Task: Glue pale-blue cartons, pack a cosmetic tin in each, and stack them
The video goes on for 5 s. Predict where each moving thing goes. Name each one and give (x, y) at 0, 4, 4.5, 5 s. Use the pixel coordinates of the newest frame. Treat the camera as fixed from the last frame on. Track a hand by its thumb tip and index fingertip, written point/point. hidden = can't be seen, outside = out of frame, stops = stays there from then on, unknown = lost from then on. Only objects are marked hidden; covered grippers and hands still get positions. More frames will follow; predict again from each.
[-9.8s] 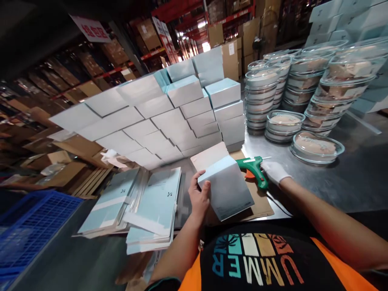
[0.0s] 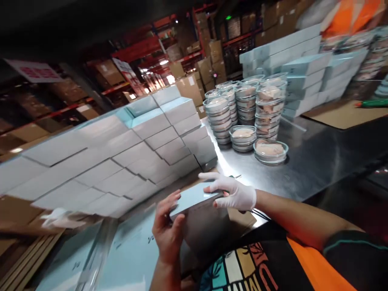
green hot glue gun: hidden (226, 172) (227, 170) (226, 184)
right hand: (212, 209)/(204, 192) (216, 187)/(217, 184) (218, 182)/(220, 184) (206, 181)/(204, 174)

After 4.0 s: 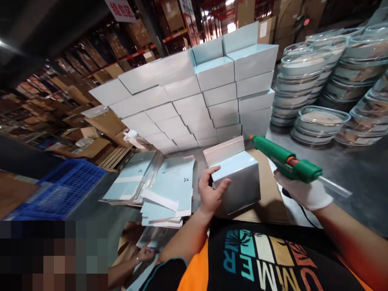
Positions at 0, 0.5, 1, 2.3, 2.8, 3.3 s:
green hot glue gun: (285, 160) (285, 158) (271, 171) stops
pale-blue carton: (236, 182) (234, 180) (237, 183) (243, 189) (242, 30) (217, 48)
left hand: (229, 178)/(220, 169) (226, 177)/(218, 168) (223, 179)/(220, 168) (231, 200)/(239, 181) (177, 178)/(174, 171) (171, 181)/(155, 177)
right hand: (266, 170)/(267, 167) (271, 166)/(270, 169) (259, 160)/(255, 152) unknown

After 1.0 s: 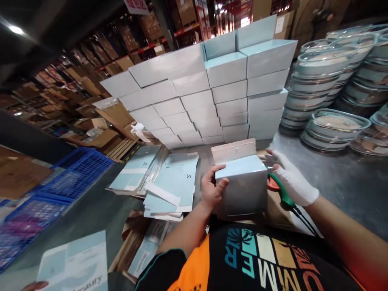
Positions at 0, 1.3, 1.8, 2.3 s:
pale-blue carton: (241, 184) (247, 192) (260, 22) (231, 42)
left hand: (227, 179)/(224, 167) (234, 202)/(243, 182) (181, 174)/(178, 167) (174, 176)/(159, 171)

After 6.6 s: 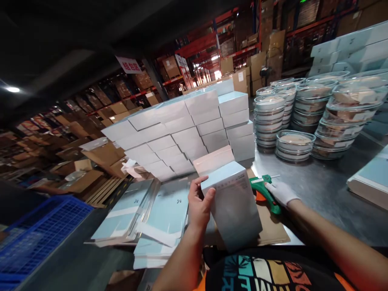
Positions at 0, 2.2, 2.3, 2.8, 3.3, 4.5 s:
green hot glue gun: (263, 188) (278, 203) stops
pale-blue carton: (233, 204) (290, 161) (295, 165) (266, 171) (239, 190) (227, 205)
round clear-lidded cosmetic tin: (295, 140) hidden hidden (365, 142) (303, 169) hidden
left hand: (214, 186)/(207, 178) (271, 182)/(274, 177) (275, 184)/(279, 178) (244, 183)/(233, 168) (222, 207)/(210, 188) (218, 207)/(209, 195)
right hand: (259, 177)/(266, 188) (315, 163)/(309, 162) (324, 162)/(315, 165) outside (307, 155)/(315, 163) (235, 182)/(234, 175)

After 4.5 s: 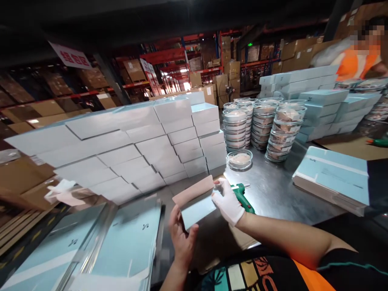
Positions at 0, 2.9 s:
pale-blue carton: (203, 217) (208, 207)
left hand: (194, 220)/(183, 209) (201, 216)/(193, 205)
right hand: (210, 190)/(209, 183) (212, 202)/(214, 190)

